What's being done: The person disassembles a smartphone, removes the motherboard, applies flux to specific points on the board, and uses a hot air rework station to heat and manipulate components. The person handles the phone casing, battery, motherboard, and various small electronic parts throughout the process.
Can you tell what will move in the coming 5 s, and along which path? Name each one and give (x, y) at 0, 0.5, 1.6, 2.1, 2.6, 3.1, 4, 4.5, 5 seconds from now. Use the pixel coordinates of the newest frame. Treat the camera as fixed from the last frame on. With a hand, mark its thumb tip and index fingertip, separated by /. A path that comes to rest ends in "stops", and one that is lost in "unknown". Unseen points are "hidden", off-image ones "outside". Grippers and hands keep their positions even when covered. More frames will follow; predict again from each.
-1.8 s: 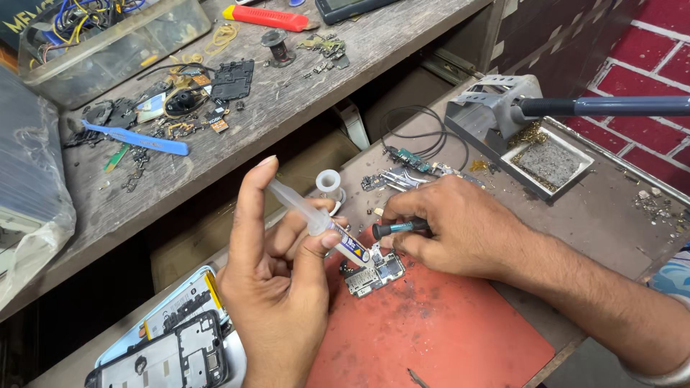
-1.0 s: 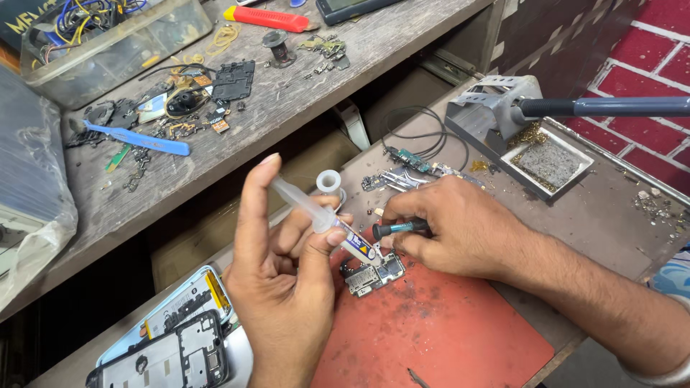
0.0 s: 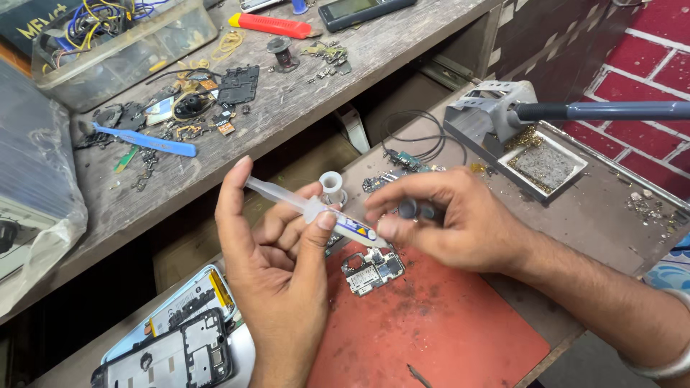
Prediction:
flux paste syringe: (318, 212) (332, 209) (313, 223) (316, 239) (325, 236) (324, 234) (309, 240) (307, 237) (318, 237)
black and teal screwdriver: (425, 211) (427, 221) (416, 228) (407, 237) stops
left hand: (325, 217)/(244, 165) (337, 220)/(257, 163) (320, 235)/(240, 168) (318, 249)/(267, 178) (317, 249)/(276, 176) (318, 246)/(275, 173) (308, 249)/(261, 179) (306, 246)/(256, 177) (312, 250)/(267, 176)
right hand: (386, 227)/(369, 207) (391, 241)/(371, 212) (406, 236)/(376, 213) (394, 265)/(379, 231) (386, 272)/(366, 235) (388, 273)/(369, 236) (390, 268)/(375, 229) (391, 269)/(376, 229) (397, 263)/(379, 230)

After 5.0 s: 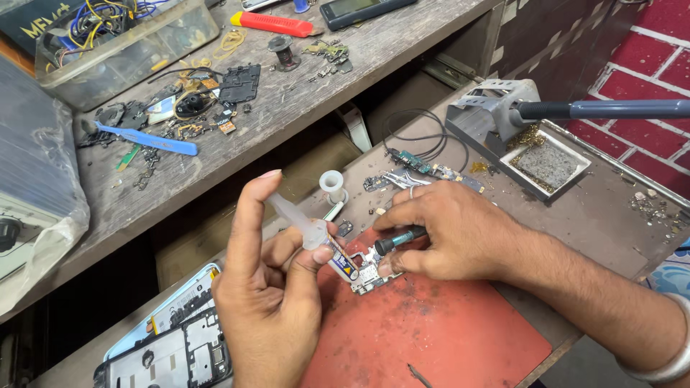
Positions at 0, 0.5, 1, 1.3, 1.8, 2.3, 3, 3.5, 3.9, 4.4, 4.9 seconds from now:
flux paste syringe: (317, 236) (318, 239) (314, 239) (311, 235) (308, 234) (306, 228) (320, 212) (373, 147) (440, 138) (470, 153) (457, 152)
black and teal screwdriver: (409, 236) (408, 236) (409, 236) (409, 236) (410, 235) (412, 240) (416, 231) (510, 100) (596, 121) (598, 126) (493, 117)
left hand: (311, 249)/(266, 174) (313, 252)/(270, 177) (311, 252)/(264, 180) (311, 245)/(261, 175) (310, 244)/(258, 177) (312, 236)/(241, 168) (325, 222)/(257, 143) (379, 163)/(357, 115) (433, 121)/(390, 76) (456, 133)/(436, 141) (379, 152)/(389, 127)
right hand: (397, 262)/(380, 229) (393, 267)/(373, 229) (395, 264)/(375, 226) (397, 265)/(376, 226) (392, 269)/(377, 226) (405, 263)/(376, 231) (420, 236)/(376, 207) (484, 101)/(467, 98) (676, 76)/(590, 44) (591, 72)/(550, 61) (507, 91)/(480, 96)

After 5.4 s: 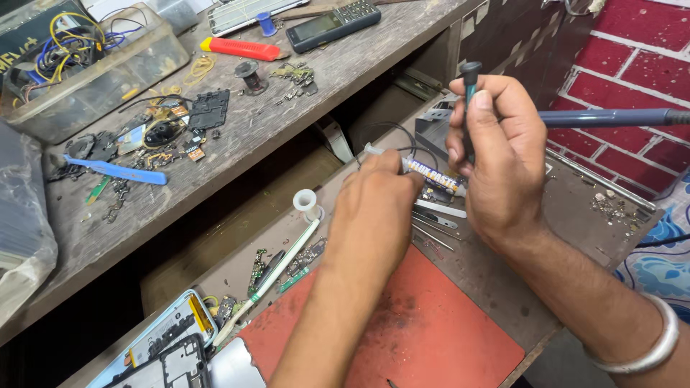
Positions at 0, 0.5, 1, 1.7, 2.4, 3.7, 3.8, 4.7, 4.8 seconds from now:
black and teal screwdriver: (469, 124) (469, 121) (472, 120) (418, 172) hidden hidden hidden (476, 183) (476, 183)
curved metal tweezers: hidden hidden hidden hidden (351, 213) (421, 135) (419, 135) (282, 132) (269, 116)
left hand: (409, 193)/(410, 185) (399, 197)/(412, 186) (404, 199)/(410, 188) (325, 212)/(329, 191) (310, 185)/(317, 180) outside outside (33, 93)/(34, 53) (36, 92)/(40, 54)
right hand: (480, 95)/(458, 92) (482, 95)/(458, 92) (482, 94)/(461, 88) (402, 167)/(402, 154) (374, 213)/(349, 188) (424, 147)/(421, 131) (422, 147)/(422, 132) (287, 144)/(274, 125) (276, 128)/(266, 111)

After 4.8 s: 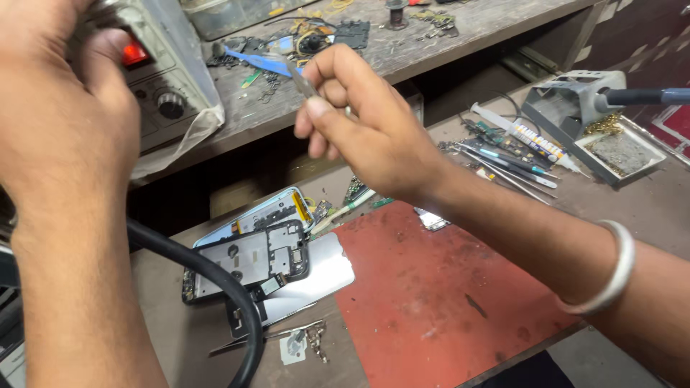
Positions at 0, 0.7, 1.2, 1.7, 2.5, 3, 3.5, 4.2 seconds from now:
curved metal tweezers: (309, 92) (237, 103) (300, 84) (402, 120) (395, 163) (403, 134) (437, 181) (421, 208)
black hot air gun with hose: hidden (7, 109) (120, 94) (313, 69) (314, 135) (299, 159) (264, 189) (261, 193)
left hand: (99, 60)/(107, 22) (36, 114)/(32, 155) (21, 67)/(38, 90) (219, 79)/(263, 41) (365, 195)/(271, 104) (344, 200)/(260, 124) (309, 215)/(224, 148) (304, 217)/(217, 157)
right hand: (315, 103)/(306, 86) (247, 121)/(234, 96) (284, 96)/(286, 76) (344, 120)/(373, 71) (348, 188)/(330, 178) (403, 155)/(376, 148) (429, 194)/(422, 180) (424, 216)/(419, 211)

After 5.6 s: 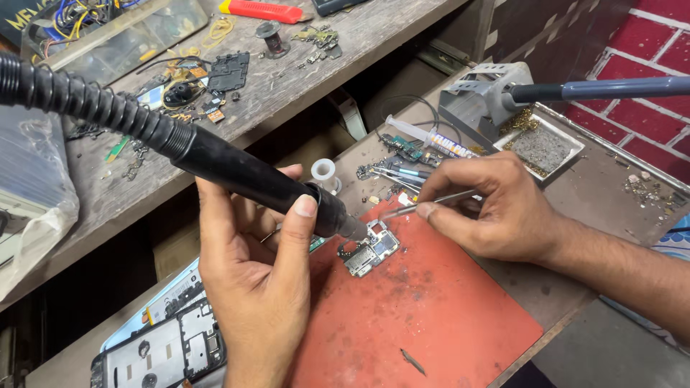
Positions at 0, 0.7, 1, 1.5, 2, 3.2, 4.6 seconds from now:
curved metal tweezers: (431, 203) (433, 209) (432, 200) (422, 192) (420, 193) (409, 201) (414, 203)
left hand: (306, 202)/(214, 139) (308, 203)/(229, 141) (301, 203)/(211, 141) (307, 201)/(220, 139) (309, 202)/(217, 140) (304, 201)/(213, 142) (313, 206)/(222, 139)
right hand: (431, 208)/(428, 206) (432, 215)/(429, 211) (437, 203)/(428, 191) (434, 195)/(415, 186) (426, 198)/(414, 185) (419, 203)/(405, 198) (422, 208)/(412, 199)

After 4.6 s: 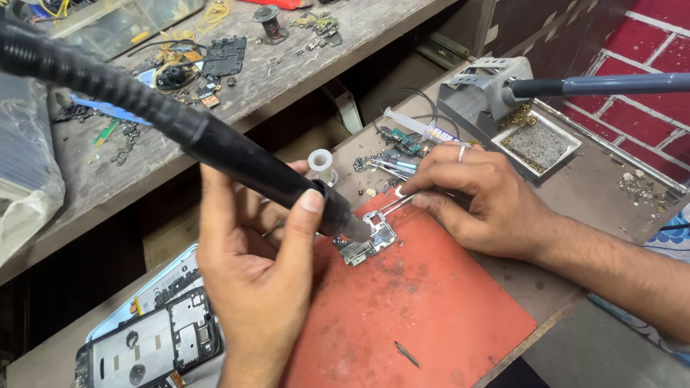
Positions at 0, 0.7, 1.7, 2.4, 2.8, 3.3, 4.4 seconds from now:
curved metal tweezers: (414, 196) (417, 198) (420, 203) (424, 171) (437, 163) (440, 157) (449, 187)
right hand: (422, 202)/(413, 193) (429, 202)/(418, 198) (427, 209)/(426, 207) (436, 177)/(424, 165) (435, 175)/(439, 159) (437, 164)/(425, 149) (451, 181)/(433, 178)

